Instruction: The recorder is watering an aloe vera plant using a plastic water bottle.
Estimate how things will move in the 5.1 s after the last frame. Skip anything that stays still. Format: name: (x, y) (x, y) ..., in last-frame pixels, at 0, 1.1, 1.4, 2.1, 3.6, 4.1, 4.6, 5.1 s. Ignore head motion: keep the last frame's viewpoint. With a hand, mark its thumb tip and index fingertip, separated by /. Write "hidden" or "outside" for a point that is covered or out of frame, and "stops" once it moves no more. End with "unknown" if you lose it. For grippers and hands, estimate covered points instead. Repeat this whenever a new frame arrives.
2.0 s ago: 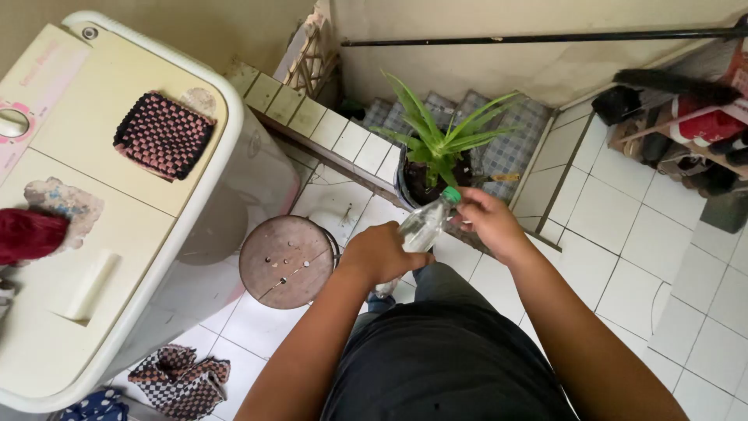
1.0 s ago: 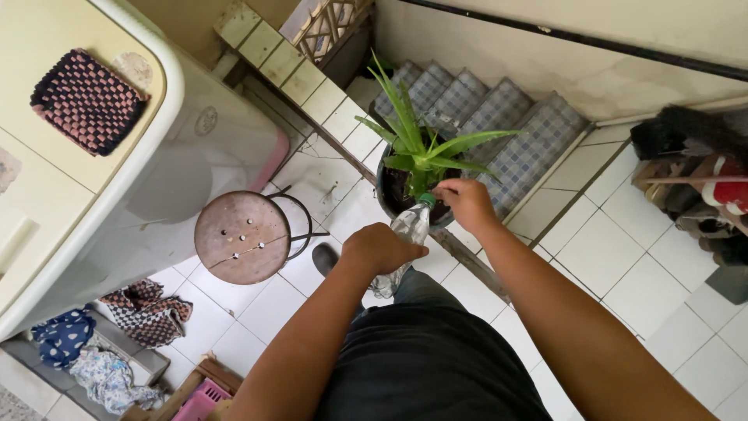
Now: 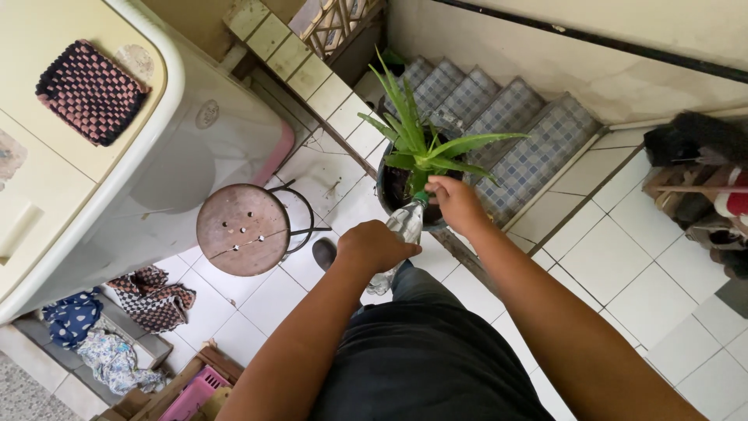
clear plastic bottle with green cap: (402, 234) (330, 250) (292, 260) (241, 258) (233, 249) stops
small digging tool with yellow handle: (475, 211) (475, 211) (475, 211) (475, 211) (471, 217) (466, 216) (471, 216) (454, 227)
left hand: (418, 252)/(382, 248) (306, 302)/(295, 277) (247, 354)/(240, 337) (216, 380)/(212, 367) (357, 288)/(361, 274) (401, 272)/(399, 260) (411, 262)/(409, 252) (389, 259)/(390, 248)
right hand: (435, 185)/(430, 178) (316, 272)/(314, 253) (280, 277)/(281, 256) (219, 275)/(220, 258) (477, 242)/(507, 230) (474, 229)/(478, 232) (475, 231)/(479, 219) (455, 242)/(460, 232)

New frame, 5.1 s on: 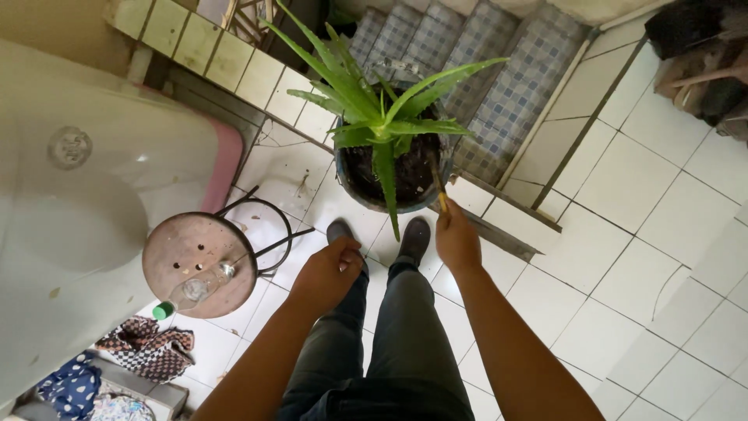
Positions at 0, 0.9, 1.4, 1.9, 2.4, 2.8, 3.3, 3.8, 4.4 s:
small digging tool with yellow handle: (441, 192) (413, 232) (376, 206) (370, 193) (366, 182) (367, 204) (360, 183) (359, 178) (359, 199)
left hand: (358, 263)/(358, 248) (321, 283)/(323, 267) (307, 274)/(309, 260) (291, 291)/(293, 274) (291, 287)/(292, 273) (288, 295)/(291, 279) (279, 296)/(282, 278) (277, 303)/(279, 286) (290, 301)/(292, 286)
right hand: (443, 213)/(447, 198) (416, 241)/(418, 232) (368, 238)/(377, 215) (364, 216)/(370, 196) (355, 208)/(363, 186) (362, 224)/(366, 206) (345, 209)/(354, 181) (346, 191)/(359, 175) (351, 225)/(358, 205)

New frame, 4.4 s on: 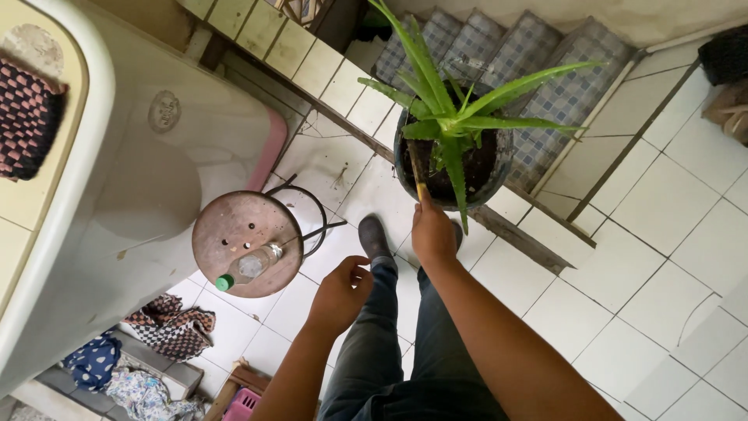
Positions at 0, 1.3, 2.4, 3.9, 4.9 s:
small digging tool with yellow handle: (420, 185) (484, 208) (499, 188) (489, 186) (503, 181)
left hand: (369, 277)/(366, 263) (385, 272)/(383, 259) (422, 262)/(414, 249) (423, 257)/(418, 247) (417, 256)/(412, 246)
right hand: (419, 208)/(424, 189) (496, 214)/(493, 214) (509, 198)/(507, 195) (496, 193)/(495, 193) (511, 190)/(511, 187)

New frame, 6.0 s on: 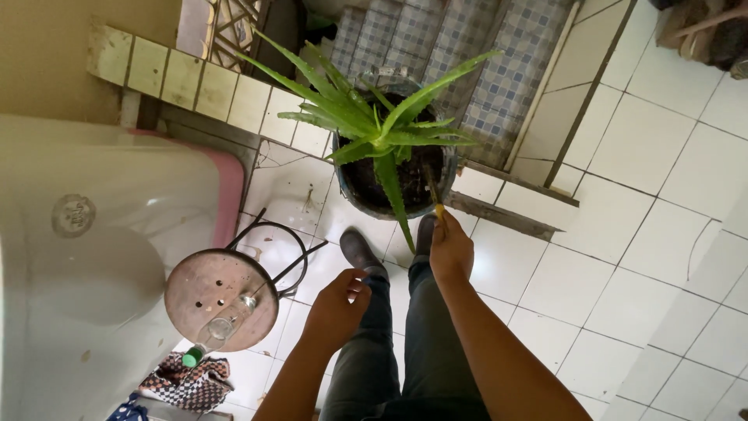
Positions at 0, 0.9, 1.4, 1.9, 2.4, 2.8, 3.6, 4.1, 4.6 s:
small digging tool with yellow handle: (437, 202) (447, 205) (453, 201) (441, 211) (431, 206) (439, 216) (430, 196) (452, 183) (462, 170)
left hand: (368, 290)/(364, 275) (361, 298)/(358, 285) (363, 300)/(361, 287) (364, 303)/(362, 288) (361, 297)/(358, 285) (365, 298)/(362, 285) (360, 295)/(358, 283) (362, 303)/(359, 289) (368, 305)/(365, 291)
right hand: (437, 226)/(443, 214) (457, 219)/(458, 212) (459, 209)/(462, 202) (447, 216)/(453, 210) (437, 214)/(440, 210) (446, 225)/(446, 222) (440, 205)/(439, 200) (459, 187)/(462, 185) (472, 178)/(469, 174)

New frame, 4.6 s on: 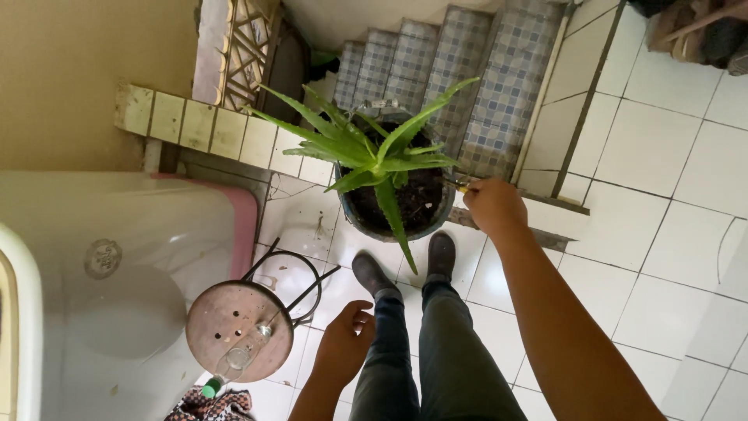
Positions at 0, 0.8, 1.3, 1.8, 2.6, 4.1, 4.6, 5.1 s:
small digging tool with yellow handle: (458, 186) (450, 195) (446, 199) (433, 212) (433, 224) (446, 226) (416, 222) (438, 210)
left hand: (372, 321)/(370, 307) (376, 312)/(374, 300) (379, 311)/(377, 300) (378, 314)/(376, 301) (372, 315)/(370, 303) (359, 320)/(357, 306) (354, 315)/(352, 302) (352, 312)/(350, 300)
right hand: (467, 193)/(466, 189) (461, 204)/(461, 203) (455, 208)/(455, 204) (441, 218)/(440, 216) (440, 231)/(440, 229) (458, 238)/(460, 232) (413, 222)/(413, 215) (447, 216)/(450, 210)

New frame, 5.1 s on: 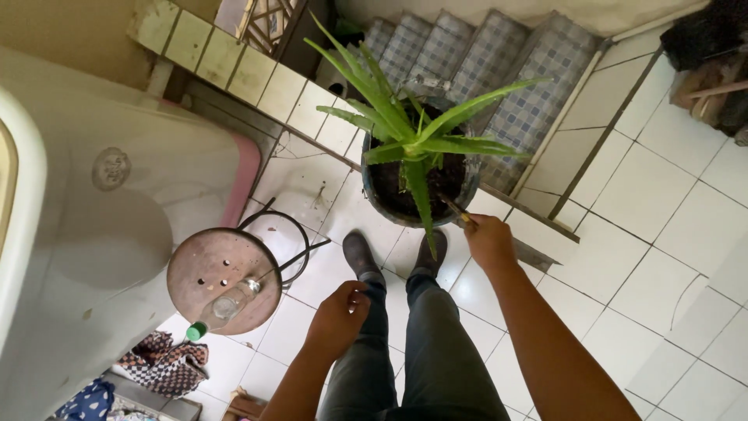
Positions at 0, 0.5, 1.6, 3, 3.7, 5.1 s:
clear plastic bottle with green cap: (226, 308) (226, 308) (226, 308) (226, 308) (242, 312) (451, 335)
small digging tool with yellow handle: (460, 214) (493, 215) (478, 164) (482, 198) stops
left hand: (368, 301)/(364, 289) (379, 294)/(379, 284) (389, 289)/(383, 277) (314, 299)/(423, 293) (224, 340)/(203, 338) outside/(416, 348)
right hand: (470, 222)/(472, 216) (505, 232)/(505, 220) (482, 162)/(485, 159) (338, 402)/(304, 356) (333, 346)/(330, 309) (424, 415)/(438, 315)

